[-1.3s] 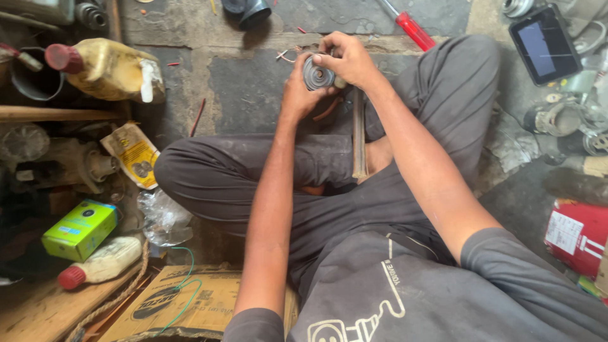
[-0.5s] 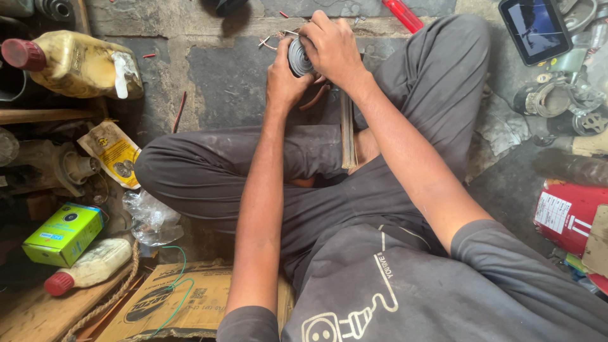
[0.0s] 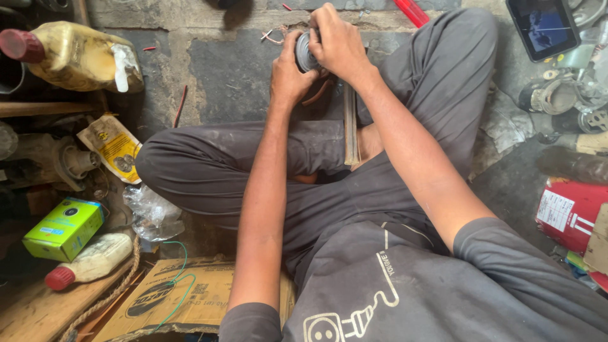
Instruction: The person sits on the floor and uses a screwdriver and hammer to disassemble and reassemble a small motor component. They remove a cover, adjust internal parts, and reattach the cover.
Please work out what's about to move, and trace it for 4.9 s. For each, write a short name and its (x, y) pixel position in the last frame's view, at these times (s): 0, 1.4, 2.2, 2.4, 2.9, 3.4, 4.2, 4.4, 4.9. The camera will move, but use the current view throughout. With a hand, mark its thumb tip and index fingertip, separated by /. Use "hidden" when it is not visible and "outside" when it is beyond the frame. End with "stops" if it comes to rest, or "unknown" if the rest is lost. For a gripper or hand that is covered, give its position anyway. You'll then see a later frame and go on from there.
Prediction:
round grey metal motor component: (304, 52) (305, 54) (296, 36) (300, 35) (311, 48) (310, 46) (310, 45) (308, 47) (314, 38)
screwdriver with stubby yellowish handle: (323, 71) hidden (339, 59) (346, 62) (343, 82) (342, 80) (331, 85) (326, 89) (331, 82)
left hand: (325, 68)/(301, 29) (326, 70)/(299, 37) (317, 50)/(283, 19) (320, 50)/(291, 16) (294, 38)/(306, 23) (288, 44)/(304, 26) (291, 37)/(290, 39) (290, 38)/(286, 41) (285, 34)/(293, 32)
right hand: (312, 30)/(316, 20) (309, 35)/(314, 27) (333, 8)/(334, 11) (332, 11)/(332, 17) (317, 42)/(317, 27) (319, 41)/(318, 26) (314, 38)/(315, 24) (314, 42)/(316, 28) (325, 30)/(330, 20)

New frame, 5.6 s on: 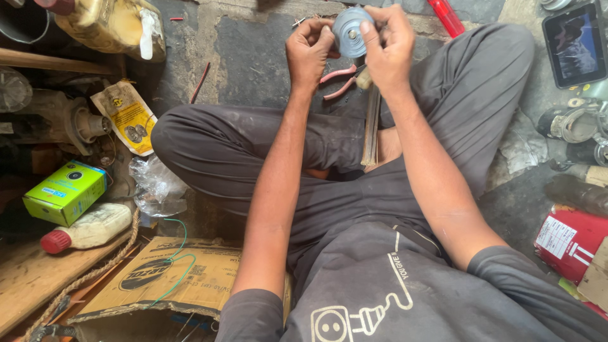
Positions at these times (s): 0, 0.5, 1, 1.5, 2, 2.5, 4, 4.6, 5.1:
round grey metal motor component: (351, 32) (355, 30) (349, 31) (349, 31) (352, 42) (343, 41) (359, 45) (356, 29) (367, 16)
screwdriver with stubby yellowish handle: (365, 76) (367, 75) (354, 83) (358, 83) (358, 83) (354, 82) (361, 74) (362, 67) (392, 64)
left hand: (331, 27)/(334, 24) (334, 23)/(337, 23) (336, 24)/(335, 25) (339, 29)/(335, 33) (336, 26)/(328, 20) (347, 36)/(339, 33) (352, 32)/(346, 32) (349, 21)/(348, 21) outside
right hand: (364, 22)/(367, 11) (367, 21)/(370, 13) (354, 33)/(361, 31) (358, 33)/(365, 32) (366, 32)/(371, 33) (357, 33)/(362, 32) (368, 25)/(375, 18) (366, 24)/(371, 19) (389, 14)/(388, 0)

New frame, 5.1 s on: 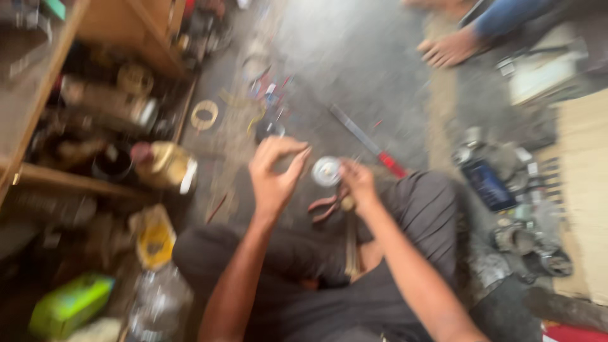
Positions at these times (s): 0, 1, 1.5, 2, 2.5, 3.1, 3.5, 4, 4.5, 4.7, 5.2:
round grey metal motor component: (326, 172) (326, 176) (308, 187) (308, 189) (309, 190) (315, 190) (305, 193) (304, 189) stops
screwdriver with stubby yellowish handle: (348, 201) (349, 208) (334, 220) (330, 220) (329, 219) (353, 209) (369, 202) (337, 215) (328, 225) (327, 226) (325, 229)
left hand: (304, 154)/(299, 150) (369, 283)/(380, 269) (304, 185)/(306, 177) (308, 185)/(302, 175) (309, 188)/(302, 181) (315, 188)/(308, 175) (304, 189)/(303, 180) (303, 192)/(302, 173) (311, 194)/(302, 169) stops
right hand: (339, 171)/(338, 164) (341, 178)/(337, 171) (323, 188)/(321, 184) (320, 190)/(322, 190) (321, 188)/(324, 189) (325, 195)/(329, 188) (369, 163)/(370, 173) (332, 192)/(330, 185) (322, 197)/(317, 188) (319, 195)/(316, 188) (316, 200)/(313, 194)

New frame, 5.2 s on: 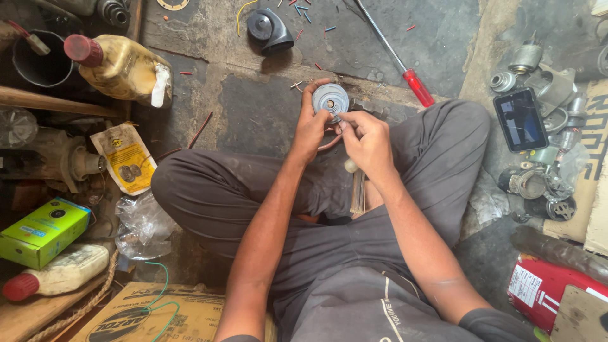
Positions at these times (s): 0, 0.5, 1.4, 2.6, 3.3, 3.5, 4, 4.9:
round grey metal motor component: (331, 103) (332, 106) (332, 100) (316, 97) (318, 97) (320, 97) (319, 95) (311, 98)
screwdriver with stubby yellowish handle: (351, 163) (352, 164) hidden hidden hidden hidden (335, 151) hidden
left hand: (329, 116)/(326, 81) (323, 116)/(322, 84) (321, 100)/(323, 82) (298, 89)/(306, 78) (291, 89)/(307, 76) (290, 89)/(311, 76) (290, 92)/(310, 75) (297, 91)/(315, 87)
right hand: (343, 125)/(339, 117) (347, 123)/(343, 116) (345, 126)/(340, 115) (330, 118)/(325, 110) (327, 118)/(323, 110) (327, 118)/(323, 110) (331, 112)/(326, 104) (331, 133)/(324, 114)

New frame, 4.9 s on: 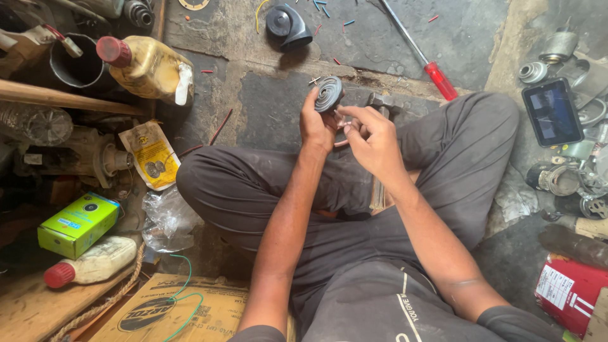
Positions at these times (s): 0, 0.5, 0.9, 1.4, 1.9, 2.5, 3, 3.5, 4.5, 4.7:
round grey metal motor component: (328, 95) (338, 97) (338, 98) (335, 97) (348, 96) (342, 85) (349, 77) (347, 82) (335, 85) (336, 83)
screwdriver with stubby yellowish handle: hidden hidden hidden (351, 122) (385, 140) (358, 92) stops
hammer with wooden handle: (377, 187) (377, 187) (377, 187) (377, 187) (377, 187) (382, 154) (373, 115) (327, 46) (334, 100) (312, 79)
left hand: (314, 89)/(331, 84) (323, 91)/(332, 88) (323, 89)/(333, 86) (327, 82)/(330, 79) (338, 93)/(343, 77) (358, 98)/(336, 69) (347, 88)/(346, 63) (349, 85)/(343, 69) (337, 89)/(327, 84) (336, 89)/(327, 86)
right hand: (348, 129)/(342, 111) (352, 127)/(344, 111) (354, 126)/(347, 109) (358, 125)/(353, 115) (382, 117)/(385, 101) (376, 124)/(404, 94) (404, 102)/(412, 76) (392, 64)/(405, 36) (353, 96)/(361, 72) (383, 63)/(395, 46)

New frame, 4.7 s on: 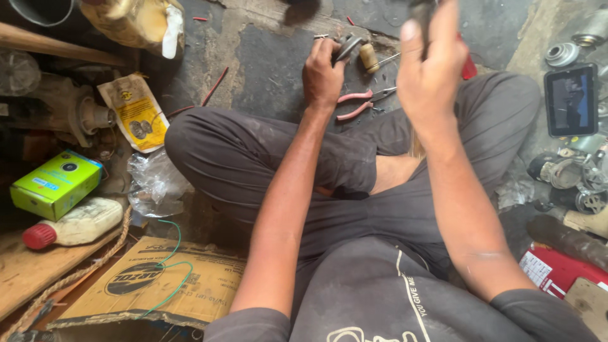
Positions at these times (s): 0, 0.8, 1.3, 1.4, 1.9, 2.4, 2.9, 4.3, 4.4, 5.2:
hammer with wooden handle: (421, 48) (387, 46) (487, 132) (490, 86) (478, 122) (489, 127) hidden (397, 73) (454, 79) (463, 70)
right hand: (412, 31)/(427, 11) (371, 56)/(380, 40) (465, 15)/(456, 25) (410, 36)/(416, 15) (435, 18)/outside (451, 13)/(456, 12) (409, 19)/(416, 24) (380, 56)/(379, 67) (428, 43)/(426, 53) (407, 52)/(410, 54)

